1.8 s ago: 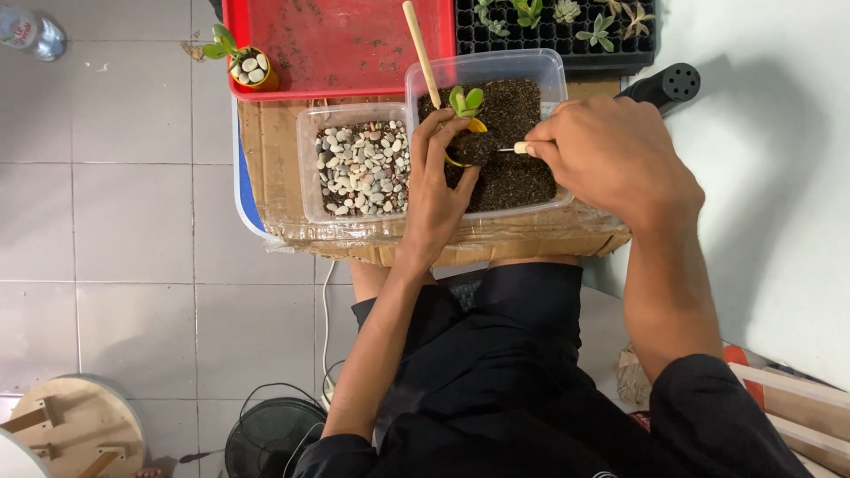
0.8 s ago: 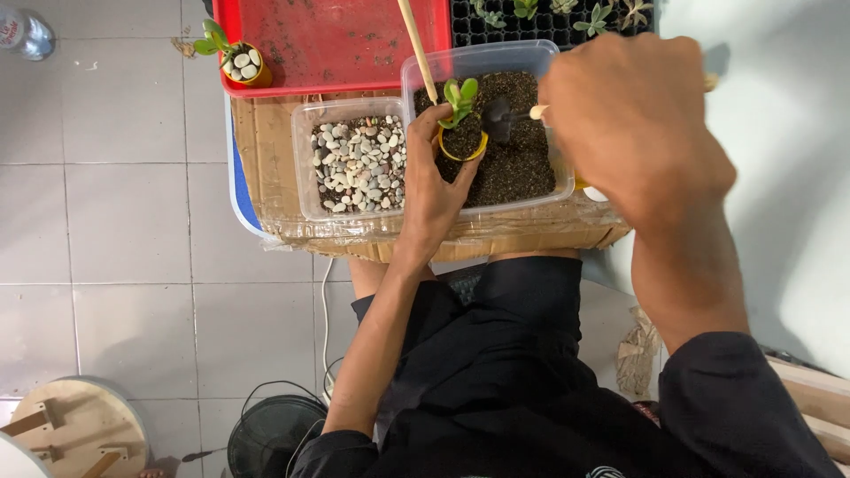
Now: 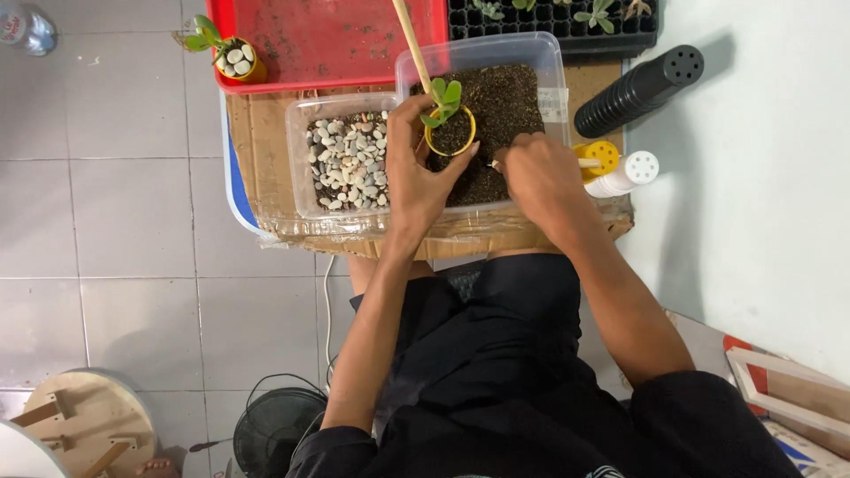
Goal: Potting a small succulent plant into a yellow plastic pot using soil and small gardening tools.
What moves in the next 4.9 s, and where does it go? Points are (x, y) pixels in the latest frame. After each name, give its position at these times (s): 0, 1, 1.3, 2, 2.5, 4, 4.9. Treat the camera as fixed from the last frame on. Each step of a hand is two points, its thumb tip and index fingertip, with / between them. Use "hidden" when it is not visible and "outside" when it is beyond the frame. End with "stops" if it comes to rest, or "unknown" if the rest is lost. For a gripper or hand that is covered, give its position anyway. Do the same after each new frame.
small yellow pot with succulent and soil: (449, 130) (457, 129) (456, 131) (479, 151) stops
mini trowel with wooden handle: (518, 165) (559, 135) (558, 132) (555, 102) (568, 90) (558, 97) (557, 97)
left hand: (477, 145)/(432, 95) (469, 156)/(446, 106) (472, 156)/(449, 106) (491, 174)/(481, 130) (490, 176)/(483, 137) (489, 175)/(478, 130) (490, 179)/(486, 129)
right hand: (511, 169)/(512, 172) (539, 136)/(531, 131) (540, 132)/(536, 134) (542, 108)/(528, 95) (554, 95)/(545, 74) (546, 99)/(535, 85) (542, 99)/(537, 82)

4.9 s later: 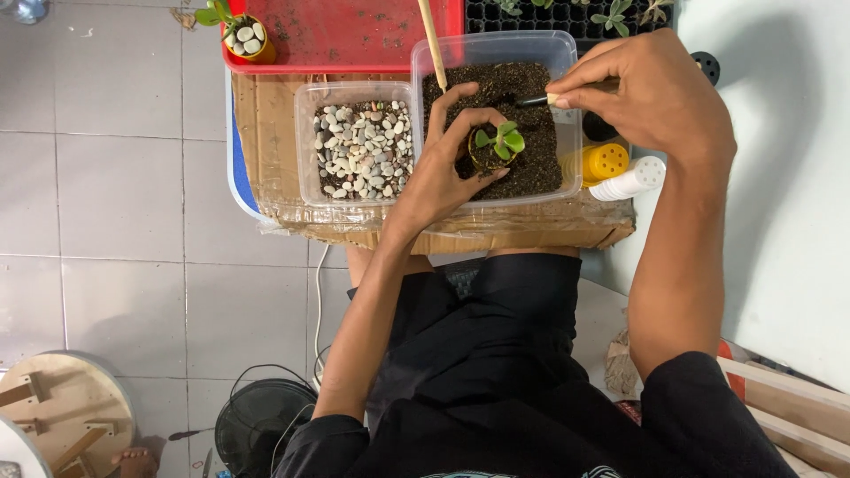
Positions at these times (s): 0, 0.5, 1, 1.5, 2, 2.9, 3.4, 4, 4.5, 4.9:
small yellow pot with succulent and soil: (493, 149) (480, 134) (471, 126) (469, 128) (468, 131) (473, 132) stops
mini trowel with wooden handle: (574, 97) (586, 128) (554, 166) (586, 159) (542, 161) (548, 166) (568, 165) (567, 149) (609, 163) (560, 164)
left hand: (501, 176)/(501, 124) (501, 157)/(479, 101) (497, 147)/(467, 98) (489, 145)/(461, 98) (494, 140)/(457, 100) (482, 155)/(462, 100) (486, 154)/(463, 100) (494, 149)/(457, 105) (501, 147)/(467, 106) (493, 151)/(466, 107)
right hand: (559, 97)/(555, 81) (568, 130)/(563, 125) (533, 169)/(528, 166) (571, 161)/(565, 144) (526, 156)/(523, 147) (534, 160)/(535, 153) (556, 153)/(555, 149) (556, 140)/(549, 139) (594, 154)/(590, 141) (558, 157)/(547, 158)

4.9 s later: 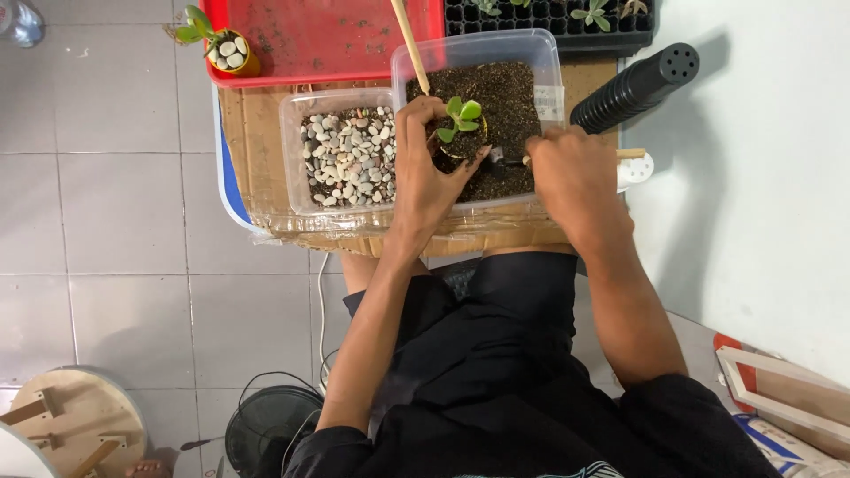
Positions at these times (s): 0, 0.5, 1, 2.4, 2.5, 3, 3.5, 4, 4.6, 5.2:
small yellow pot with succulent and soil: (461, 135) (458, 131) (450, 120) (461, 131) (459, 131) (463, 133) stops
mini trowel with wooden handle: (549, 159) (521, 152) (578, 143) (579, 118) (582, 117) (586, 106) (606, 95) (585, 96) (600, 115) (557, 173)
left hand: (479, 150)/(449, 108) (479, 155)/(441, 105) (473, 142)/(432, 102) (472, 156)/(453, 105) (474, 154)/(453, 105) (478, 161)/(459, 109) (477, 162)/(460, 108) (476, 163)/(462, 110) (476, 160)/(461, 106) (484, 146)/(451, 90)
right hand: (547, 153)/(536, 154) (507, 157)/(505, 163) (559, 139)/(547, 138) (563, 118)/(557, 114) (565, 116)/(557, 111) (561, 111)/(553, 101) (579, 104)/(571, 89) (557, 101)/(547, 89) (576, 115)/(568, 110) (508, 168)/(519, 125)

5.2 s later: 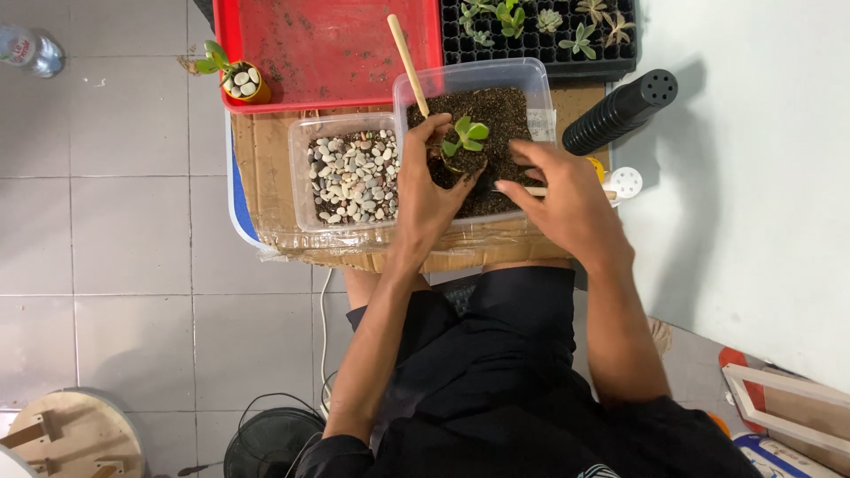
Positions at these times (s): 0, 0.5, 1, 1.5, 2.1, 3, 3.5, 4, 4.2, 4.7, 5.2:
small yellow pot with succulent and soil: (464, 150) (479, 147) (490, 139) (478, 149) (466, 144) (462, 145) (459, 142) stops
mini trowel with wooden handle: (542, 191) (589, 193) (589, 193) (589, 193) (589, 193) (564, 191) (539, 188) (596, 153) (577, 147) (557, 153) (516, 196)
left hand: (480, 164)/(446, 113) (466, 171)/(448, 112) (487, 183)/(451, 104) (483, 181)/(473, 114) (479, 168)/(455, 115) (476, 160)/(451, 112) (476, 161)/(451, 110) (474, 166)/(453, 116) (473, 169)/(451, 120) (474, 165)/(449, 119) (473, 163)/(441, 120)
right hand: (502, 185)/(511, 145) (462, 176)/(516, 91) (479, 167)/(521, 75) (495, 179)/(520, 81) (550, 220)/(557, 214) (570, 196)/(564, 192) (569, 198)/(554, 198) (641, 173)/(622, 168) (608, 171)/(598, 161) (589, 183)/(586, 166) (534, 204)/(527, 195)

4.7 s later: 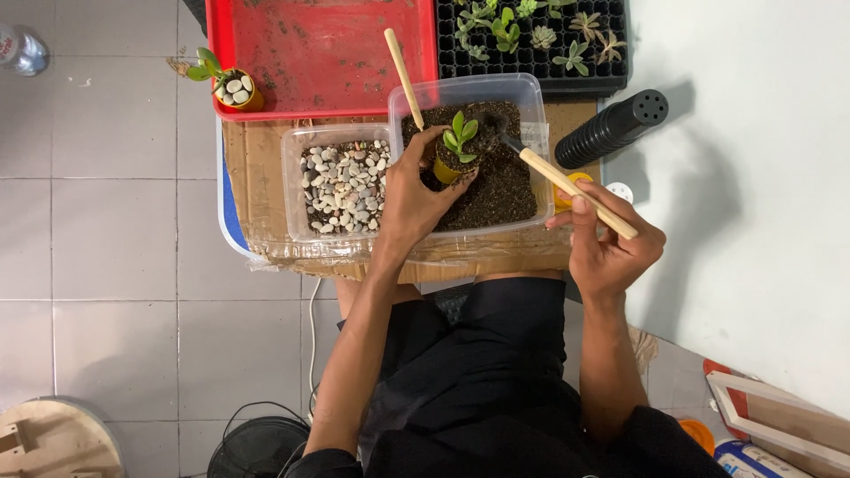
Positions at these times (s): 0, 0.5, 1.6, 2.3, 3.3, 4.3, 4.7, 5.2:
mini trowel with wooden handle: (555, 177) (508, 212) (575, 186) (581, 173) (575, 192) (597, 197) (578, 203) (569, 200)
right hand: (584, 197)/(580, 181) (529, 216)/(522, 206) (624, 188)/(611, 181) (615, 170)/(612, 164) (602, 192)/(598, 191) (646, 209)/(627, 203) (627, 211)/(608, 203) (609, 210)/(595, 199)

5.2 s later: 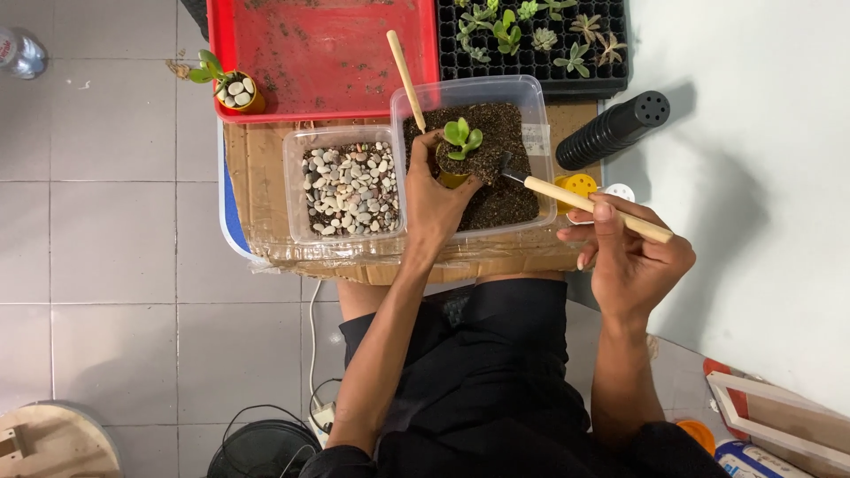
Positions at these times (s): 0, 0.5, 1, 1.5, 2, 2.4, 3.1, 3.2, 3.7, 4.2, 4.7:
mini trowel with wooden handle: (568, 198) (573, 197) (561, 206) (564, 209) (586, 201) (563, 203) (560, 213) (565, 210) (577, 201) (576, 195) (560, 203)
right hand: (608, 207)/(594, 197) (600, 208)/(600, 197) (601, 211)/(587, 203) (607, 215)/(595, 208) (608, 223)/(613, 203) (582, 225)/(585, 203) (585, 229)/(578, 219) (590, 229)/(582, 219) (611, 217)/(600, 205) (606, 208)/(595, 195) (588, 221)/(579, 210)

